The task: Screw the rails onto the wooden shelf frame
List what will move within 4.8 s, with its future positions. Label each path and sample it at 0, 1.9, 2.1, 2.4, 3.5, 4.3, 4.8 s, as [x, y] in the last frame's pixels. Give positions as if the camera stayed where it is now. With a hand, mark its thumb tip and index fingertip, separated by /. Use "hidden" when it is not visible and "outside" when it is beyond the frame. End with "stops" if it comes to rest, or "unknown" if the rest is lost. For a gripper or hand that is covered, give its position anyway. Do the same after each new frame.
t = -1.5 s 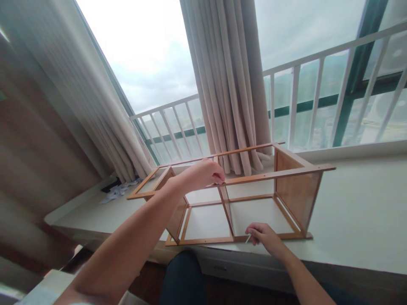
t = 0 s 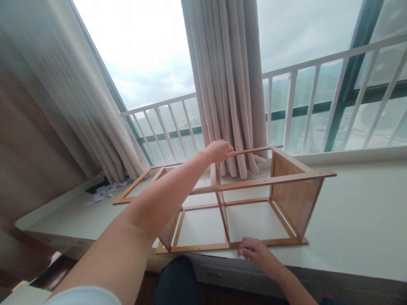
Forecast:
left hand: [235, 154]/[228, 159] [240, 156]/[234, 162] [231, 157]/[226, 163] [223, 165]/[225, 163] [225, 165]/[223, 168] stops
right hand: [238, 251]/[241, 258] [208, 176]/[210, 181] [208, 176]/[211, 182] [207, 176]/[206, 182] [208, 176]/[214, 183] [211, 177]/[209, 172] [212, 174]/[211, 173]

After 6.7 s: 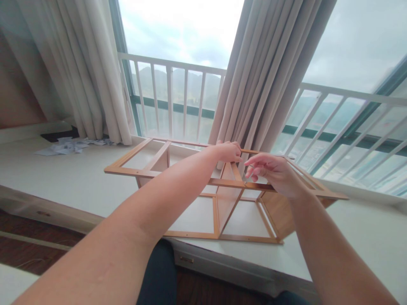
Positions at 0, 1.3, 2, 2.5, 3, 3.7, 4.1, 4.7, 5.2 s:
small silver hex key: [247, 175] [248, 176] [248, 178] [249, 178] [248, 177] [248, 163] [260, 170] [248, 176] [249, 176]
right hand: [251, 170]/[247, 166] [251, 170]/[252, 167] [250, 169]/[255, 172] [250, 169]/[265, 182] [252, 166]/[252, 177] [258, 161]/[254, 167] [260, 157]/[256, 169] [251, 166]/[252, 175] [253, 167]/[252, 175]

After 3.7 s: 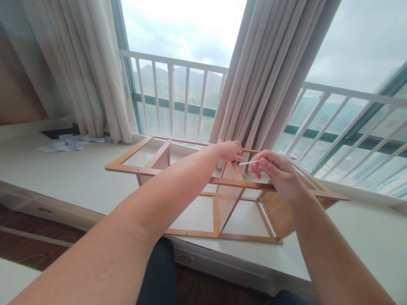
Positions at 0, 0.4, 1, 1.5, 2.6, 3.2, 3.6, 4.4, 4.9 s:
small silver hex key: [249, 163] [261, 169] [248, 175] stops
right hand: [259, 161]/[254, 166] [261, 157]/[256, 168] [252, 166]/[252, 174] [253, 166]/[252, 174] [256, 167]/[258, 175] [257, 171]/[264, 177] [253, 168]/[257, 175] [253, 166]/[256, 171] [255, 168]/[259, 173]

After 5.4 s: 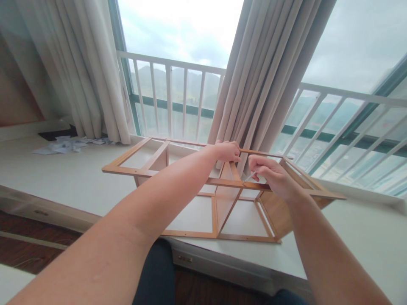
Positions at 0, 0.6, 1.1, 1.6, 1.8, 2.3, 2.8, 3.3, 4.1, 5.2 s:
right hand: [254, 172]/[258, 174] [249, 166]/[250, 170] [250, 165]/[251, 172] [250, 169]/[247, 174] [249, 170]/[245, 174] [244, 169]/[244, 177] [245, 169]/[236, 165] [249, 172]/[240, 171] [256, 170]/[245, 169] [252, 171]/[248, 173]

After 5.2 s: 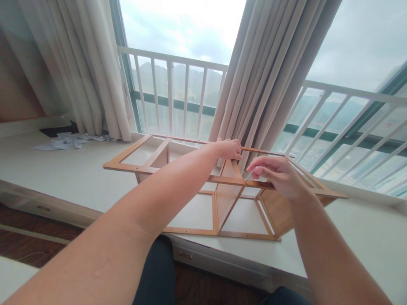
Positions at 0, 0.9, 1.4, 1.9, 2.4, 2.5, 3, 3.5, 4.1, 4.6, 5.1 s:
right hand: [253, 169]/[248, 172] [252, 167]/[250, 175] [251, 166]/[250, 176] [249, 165]/[249, 177] [251, 168]/[247, 173] [251, 167]/[247, 173] [251, 164]/[248, 176] [251, 164]/[243, 161] [255, 169]/[247, 168] stops

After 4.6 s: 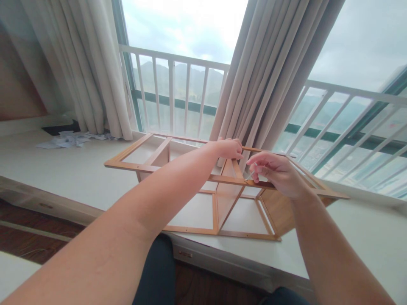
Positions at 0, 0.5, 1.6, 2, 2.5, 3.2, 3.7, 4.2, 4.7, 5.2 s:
right hand: [254, 168]/[249, 166] [252, 168]/[248, 165] [251, 166]/[257, 175] [253, 165]/[259, 177] [255, 162]/[258, 174] [252, 166]/[251, 174] [253, 165]/[252, 171] [256, 161]/[257, 168] [253, 167]/[254, 171] [251, 168]/[244, 169]

